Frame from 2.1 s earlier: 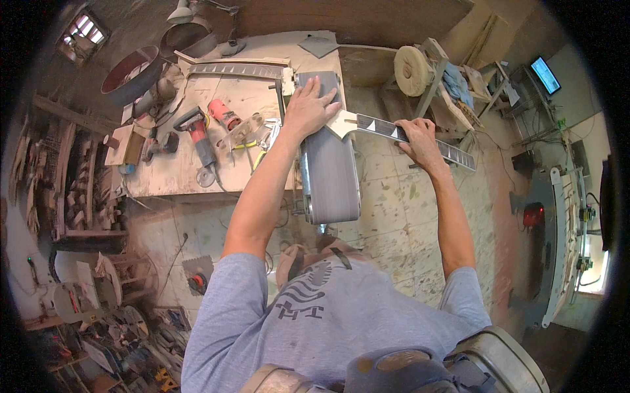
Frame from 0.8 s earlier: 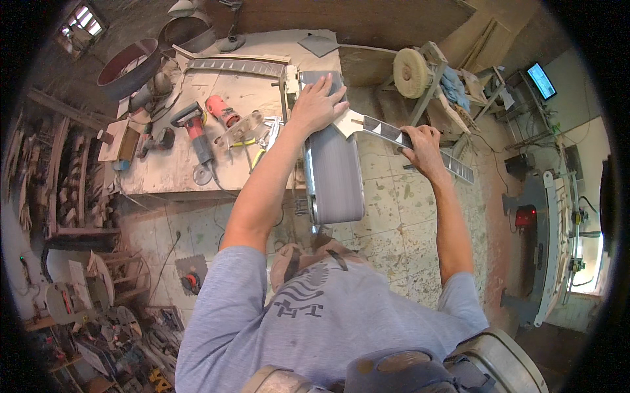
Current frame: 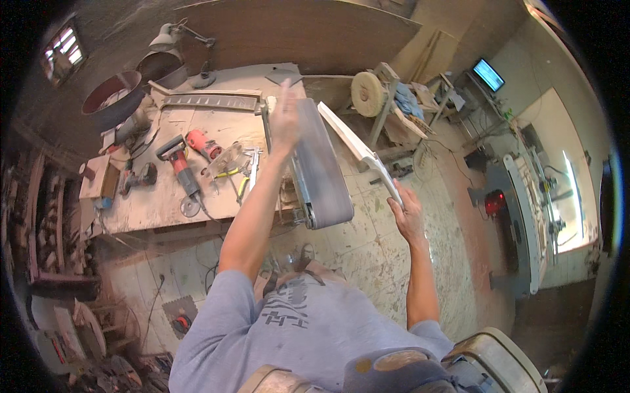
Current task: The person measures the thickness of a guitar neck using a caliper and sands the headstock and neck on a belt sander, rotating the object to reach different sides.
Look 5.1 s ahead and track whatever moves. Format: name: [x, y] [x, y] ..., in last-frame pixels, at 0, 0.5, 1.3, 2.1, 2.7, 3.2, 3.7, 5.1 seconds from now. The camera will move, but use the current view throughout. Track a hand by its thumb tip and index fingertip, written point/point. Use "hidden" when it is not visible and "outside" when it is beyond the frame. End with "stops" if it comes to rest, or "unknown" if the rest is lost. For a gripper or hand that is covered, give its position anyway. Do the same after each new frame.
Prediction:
pale wooden guitar neck with dark fretboard: [385, 177] [372, 226] [290, 263] [193, 254] [191, 285] [197, 294] [215, 320] [219, 341]
long steel caliper: [253, 175] [253, 175] [253, 175] [253, 175] [260, 189] [262, 191] [272, 244] [302, 255]
left hand: [296, 95]/[291, 82] [294, 138]/[301, 129] [262, 269]/[270, 251] [213, 275]/[205, 270] [203, 305]/[186, 303] [206, 326]/[197, 318] [216, 361]/[217, 348] [212, 380]/[216, 366]
right hand: [390, 201]/[395, 183] [365, 247]/[371, 233] [291, 279]/[287, 256] [241, 211]/[247, 213] [250, 199]/[250, 205] [263, 225]/[260, 227] [237, 254]/[245, 235] [258, 260]/[265, 243]

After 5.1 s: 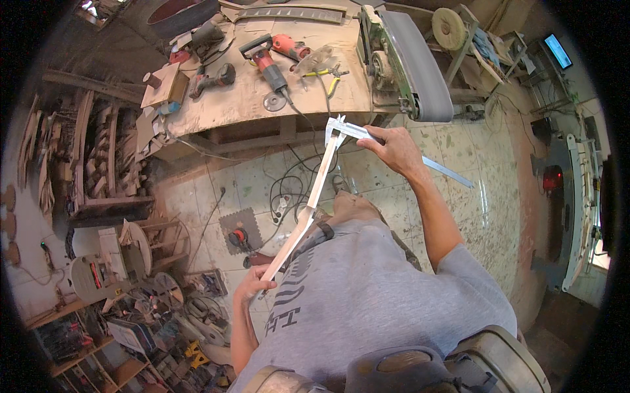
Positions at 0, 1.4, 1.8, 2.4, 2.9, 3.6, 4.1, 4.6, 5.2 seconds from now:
pale wooden guitar neck with dark fretboard: [291, 242] [296, 240] [295, 236] [293, 234] [293, 234] [286, 221] [283, 216] [288, 217] [290, 217]
long steel caliper: [399, 150] [395, 163] [390, 184] [391, 184] [391, 180] [404, 161] stops
left hand: [275, 286]/[280, 272] [277, 283]/[282, 268] [279, 279]/[284, 266] [279, 278]/[284, 264] [280, 276]/[285, 262] [276, 258]/[266, 256] [272, 258]/[263, 257] [276, 258]/[269, 258] [281, 256]/[269, 258]
right hand: [361, 142]/[366, 129] [364, 161]/[362, 141] [357, 180]/[352, 161] [351, 181]/[353, 163] [352, 179]/[354, 160] [374, 142]/[378, 124] [370, 143]/[373, 128] [369, 143]/[376, 131] [374, 143]/[381, 131]

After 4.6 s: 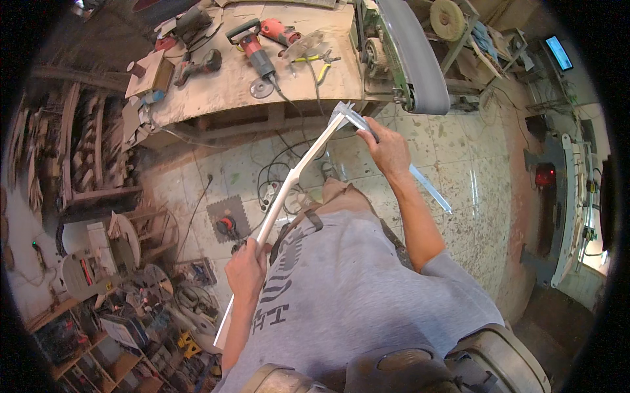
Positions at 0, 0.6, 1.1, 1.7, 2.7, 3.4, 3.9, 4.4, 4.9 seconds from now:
pale wooden guitar neck with dark fretboard: [275, 209] [277, 208] [276, 208] [274, 210] [281, 205] [282, 203] [265, 204] [283, 169] [333, 119]
long steel caliper: [397, 154] [399, 154] [399, 154] [395, 154] [370, 173] [370, 167] [335, 103] [328, 65] [328, 65]
left hand: [262, 251]/[255, 251] [267, 249]/[255, 251] [266, 250]/[255, 250] [265, 248]/[255, 248] [269, 252]/[262, 248] [273, 249]/[263, 244] [271, 234]/[268, 233] [293, 197]/[292, 197] [335, 180]/[330, 170]
right hand: [360, 133]/[368, 120] [365, 133]/[373, 121] [365, 132]/[373, 120] [362, 132]/[370, 115] [339, 154]/[344, 138] [340, 150]/[345, 134] [332, 76]/[338, 67] [308, 64]/[312, 70] [347, 116]/[327, 93]

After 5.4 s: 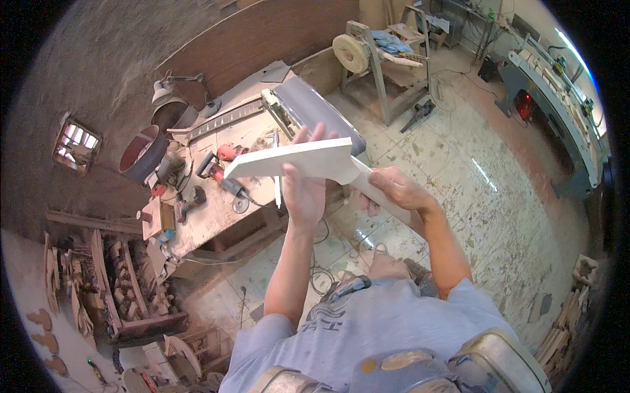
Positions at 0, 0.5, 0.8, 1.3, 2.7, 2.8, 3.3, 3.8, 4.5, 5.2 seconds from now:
pale wooden guitar neck with dark fretboard: [379, 194] [401, 158] [393, 133] [385, 126] [381, 117] [381, 116] [381, 114] [379, 112] [380, 115] [377, 109]
left hand: [285, 165]/[314, 134] [293, 132]/[288, 124] [313, 107]/[312, 100] [335, 102]/[341, 92] [335, 99]/[340, 75] [334, 99]/[339, 75] [335, 99]/[336, 75] [333, 98]/[331, 75] [336, 93]/[334, 73] [326, 97]/[325, 74]
right hand: [373, 173]/[359, 191] [393, 162]/[384, 131] [387, 139]/[364, 119] [381, 131]/[353, 115] [387, 124]/[358, 110] [387, 124]/[358, 110] [385, 120]/[360, 109] [384, 117]/[359, 103] [389, 120]/[362, 105] [379, 115]/[356, 102]

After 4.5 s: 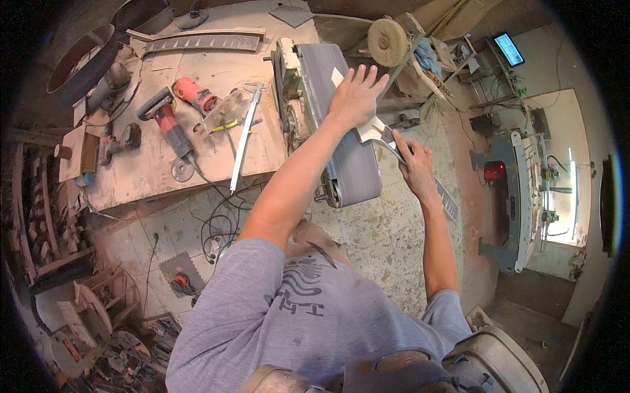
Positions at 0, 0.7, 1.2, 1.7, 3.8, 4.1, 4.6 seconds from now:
pale wooden guitar neck with dark fretboard: [405, 155] [405, 147] [405, 146] [405, 149] [403, 136] stops
left hand: [371, 96]/[384, 73] [357, 93]/[374, 67] stops
right hand: [406, 162]/[394, 133] [400, 150]/[389, 125] [401, 149]/[392, 124] [401, 155]/[393, 126] [406, 149]/[402, 112] stops

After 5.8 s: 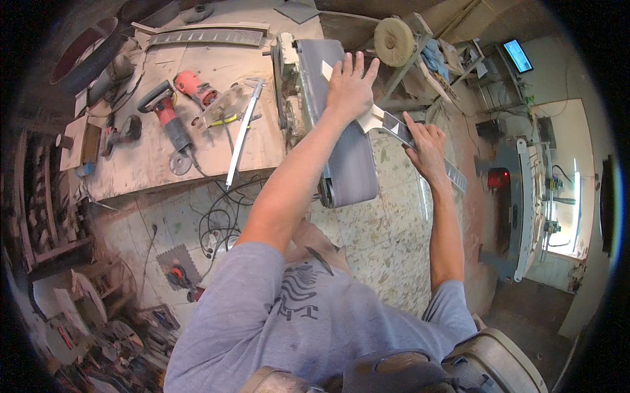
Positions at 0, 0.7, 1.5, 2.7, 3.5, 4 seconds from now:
pale wooden guitar neck with dark fretboard: [407, 136] [406, 139] [407, 140] [367, 266] [376, 291] [384, 268]
left hand: [364, 87]/[376, 57] [363, 90]/[372, 62] [357, 93]/[370, 63] [320, 182]/[337, 159] [289, 199]/[325, 202] [286, 171]/[326, 172]
right hand: [410, 151]/[406, 114] [409, 152]/[404, 119] [409, 153]/[404, 125] [357, 263]/[353, 255] [366, 300]/[387, 284] [367, 264]/[390, 251]

